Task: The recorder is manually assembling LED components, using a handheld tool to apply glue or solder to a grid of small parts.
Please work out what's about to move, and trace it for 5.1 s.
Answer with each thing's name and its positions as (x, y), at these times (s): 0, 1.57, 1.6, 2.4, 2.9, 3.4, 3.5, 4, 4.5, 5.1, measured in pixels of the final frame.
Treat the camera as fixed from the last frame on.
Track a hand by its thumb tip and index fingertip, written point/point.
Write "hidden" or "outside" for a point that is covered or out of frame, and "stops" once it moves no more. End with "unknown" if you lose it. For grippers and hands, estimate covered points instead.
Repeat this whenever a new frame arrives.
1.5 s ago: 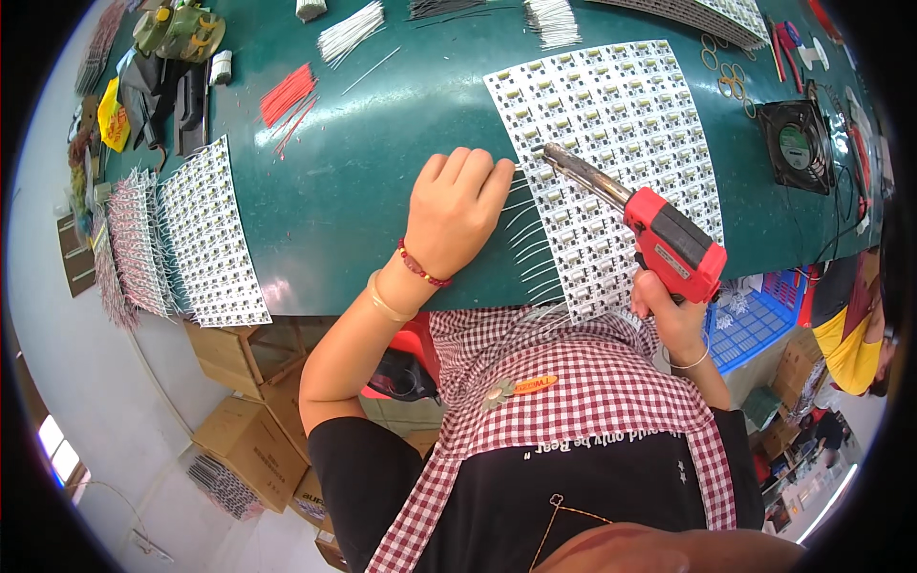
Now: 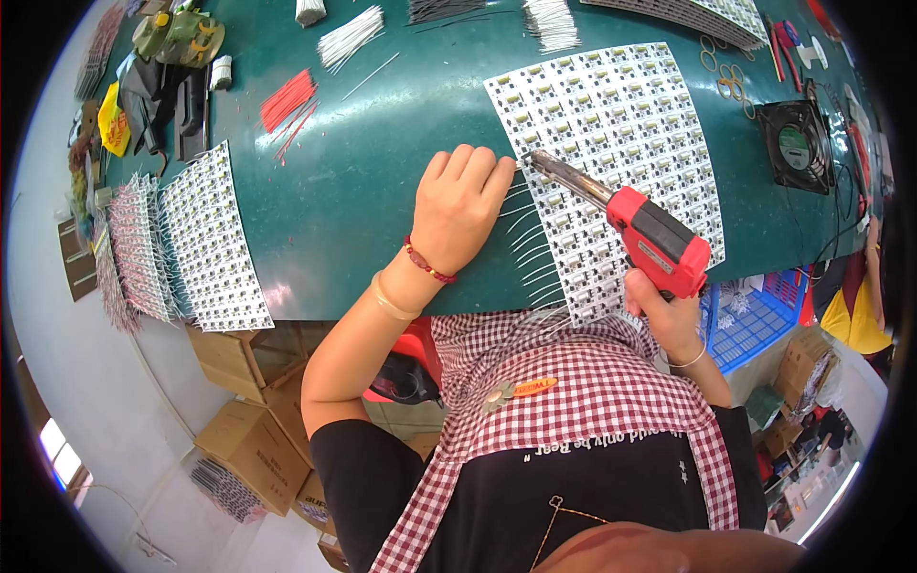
red soldering gun: (643, 231) (662, 224) (664, 222) (640, 216) (641, 215) (654, 214) (643, 214) (645, 216) (655, 210) (653, 205)
left hand: (495, 175)/(505, 169) (494, 161)/(498, 157) (492, 158)/(496, 154) (497, 161)/(504, 155) (497, 163)/(506, 157) (496, 166)/(507, 158) (494, 166)/(505, 158) (495, 165)/(504, 159) (496, 165)/(506, 159) (481, 152)/(492, 143)
right hand: (621, 279)/(628, 255) (644, 265)/(639, 246) (648, 261)/(639, 241) (626, 264)/(629, 239) (625, 263)/(631, 238) (633, 262)/(639, 237) (627, 265)/(631, 238) (626, 267)/(633, 242) (638, 263)/(638, 240) (647, 243)/(642, 262)

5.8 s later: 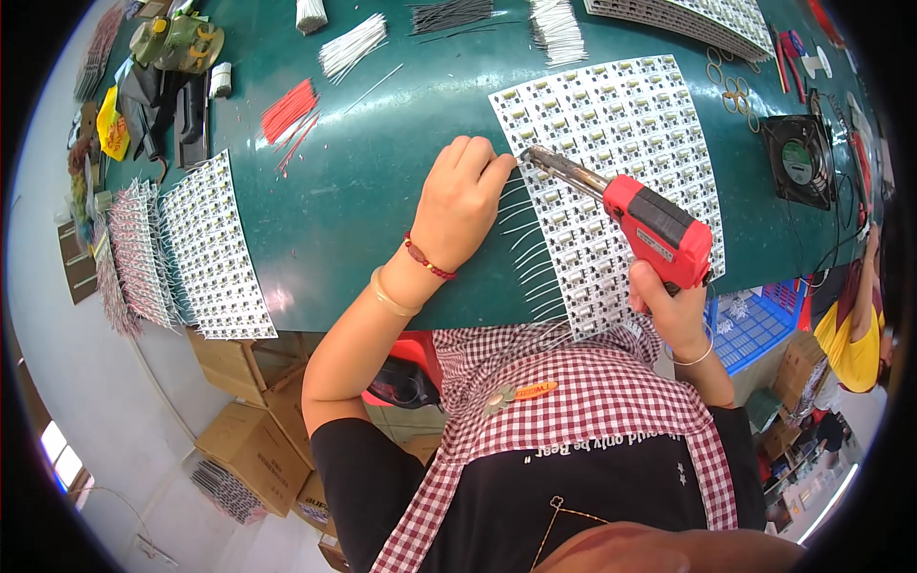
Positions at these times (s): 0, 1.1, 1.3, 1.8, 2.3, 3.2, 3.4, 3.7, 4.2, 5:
red soldering gun: (642, 221) (664, 213) (652, 207) (641, 207) (644, 206) (660, 202) (647, 202) (642, 201) (649, 205) (649, 202)
left hand: (493, 172)/(508, 164) (496, 160)/(502, 155) (493, 157)/(500, 153) (494, 159)/(503, 154) (493, 159)/(501, 154) (482, 152)/(491, 150) (491, 148)/(498, 144) stops
right hand: (627, 269)/(630, 247) (654, 255)/(649, 267) (646, 246)/(642, 267) (627, 258)/(632, 236) (629, 257)/(635, 230) (653, 242)/(649, 251) (632, 255)/(637, 231) (627, 252)/(633, 235) (630, 257)/(636, 235) (646, 241)/(643, 265)

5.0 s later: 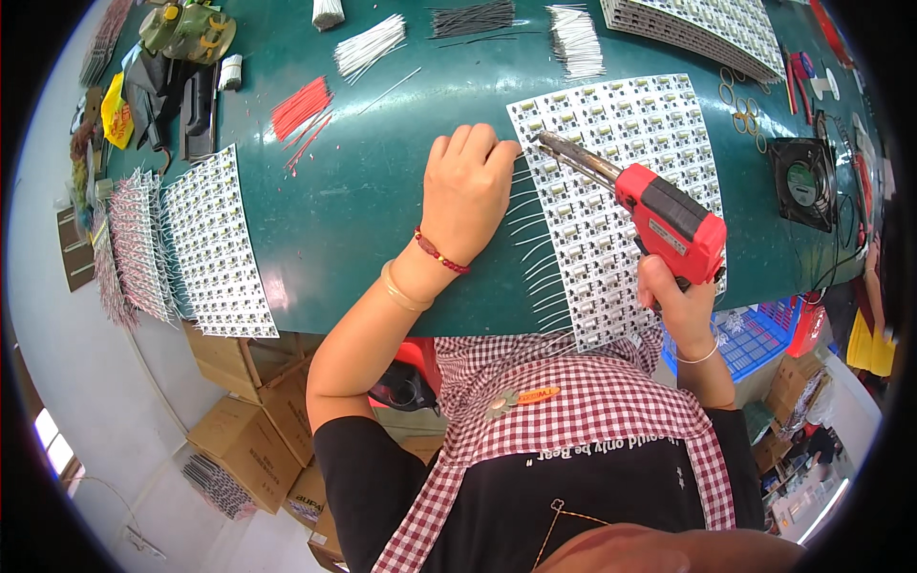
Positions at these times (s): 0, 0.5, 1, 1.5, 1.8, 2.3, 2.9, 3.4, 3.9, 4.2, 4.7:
red soldering gun: (655, 213) (659, 202) (640, 198) (643, 198) (648, 199) (660, 195) (759, 199) (739, 212) (738, 216) (736, 213) (729, 225)
white LED circuit board panel: (625, 199) (625, 199) (625, 199) (625, 199) (625, 199) (625, 199) (621, 198) (613, 195) (598, 191) stops
small bunch of white wires: hidden hidden hidden hidden hidden hidden hidden hidden hidden (555, 25) (550, 45)
left hand: (507, 157)/(511, 153) (499, 142)/(497, 142) (501, 136)/(499, 136) (503, 137)/(502, 137) (501, 135)/(500, 136) (498, 134)/(497, 134) (500, 131)/(497, 105) (567, 65)/(564, 63) (561, 61)/(559, 57) (565, 66)/(566, 60) (562, 80)/(564, 71)
right hand: (650, 252)/(646, 274) (642, 249)/(645, 233) (625, 247)/(630, 238) (629, 248)/(635, 237) (631, 248)/(636, 239) (640, 246)/(646, 225) (757, 229)/(729, 203) (740, 232)/(713, 214) (735, 238)/(711, 220) (733, 237)/(709, 218) (728, 249)/(701, 231)

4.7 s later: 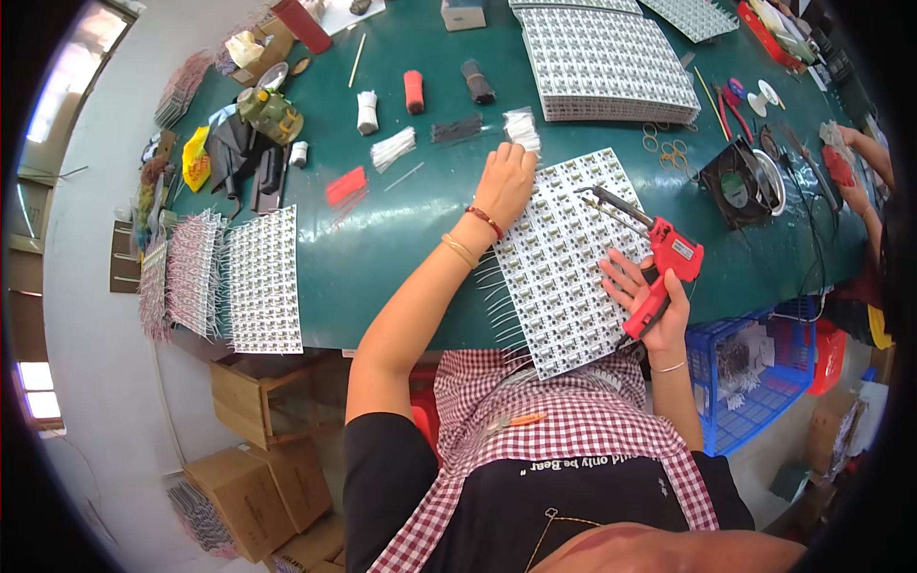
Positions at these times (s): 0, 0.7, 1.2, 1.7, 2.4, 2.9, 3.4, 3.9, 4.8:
red soldering gun: (669, 251) (634, 252) (620, 270) (620, 270) (608, 285) (623, 274) (682, 282) (688, 283) (691, 260)
small bunch of white wires: (519, 145) (590, 300) (580, 309) (580, 311) (578, 317) (581, 319) (650, 390) (632, 393) (644, 374)
left hand: (529, 170)/(530, 163) (582, 303)/(586, 298) (575, 315)/(573, 311) (569, 318)/(568, 315) (568, 324)/(567, 320) (570, 325)/(574, 316) (642, 388)/(644, 382) (624, 391)/(628, 379) (638, 374)/(643, 363)
right hand: (673, 270)/(645, 262) (602, 297)/(610, 261) (588, 307)/(592, 297) (588, 311)/(592, 299) (583, 323)/(588, 307) (592, 315)/(594, 295) (679, 328)/(671, 278) (755, 359)/(741, 339) unknown

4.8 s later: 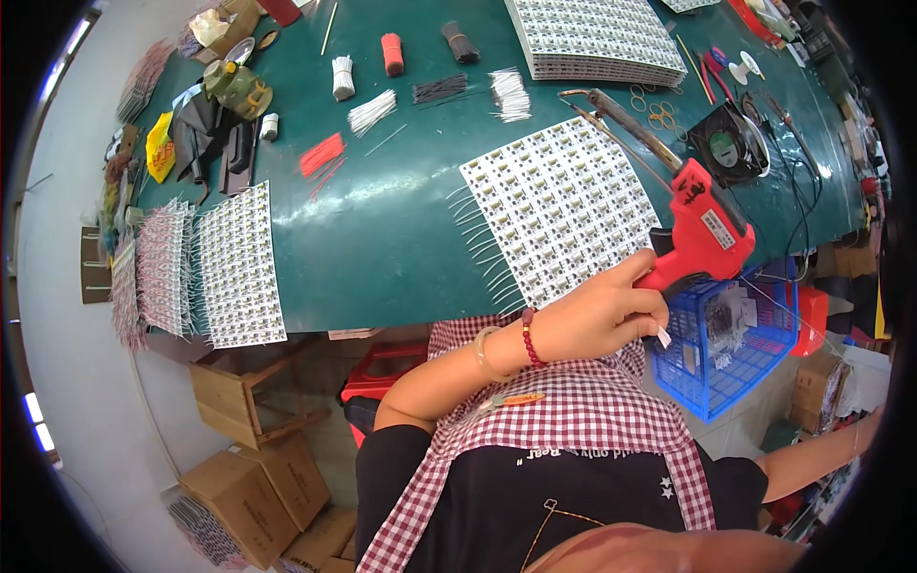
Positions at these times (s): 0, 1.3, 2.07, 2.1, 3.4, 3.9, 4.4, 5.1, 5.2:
red soldering gun: (702, 218) (656, 185) (566, 202) (566, 202) (570, 202) (562, 188) stops
small bunch of white wires: (662, 337) (461, 206) hidden hidden hidden hidden hidden hidden hidden
left hand: (656, 337)/(660, 326) (450, 216)/(451, 212) (455, 203)/(462, 192) (455, 202)/(462, 192) (456, 199)/(458, 192) (447, 193)/(451, 186) stops
right hand: (871, 386)/(875, 368) (657, 207)/(631, 191) (560, 237)/(564, 234) (560, 237)/(563, 233) (563, 238)/(570, 228) (558, 226)/(563, 224) stops

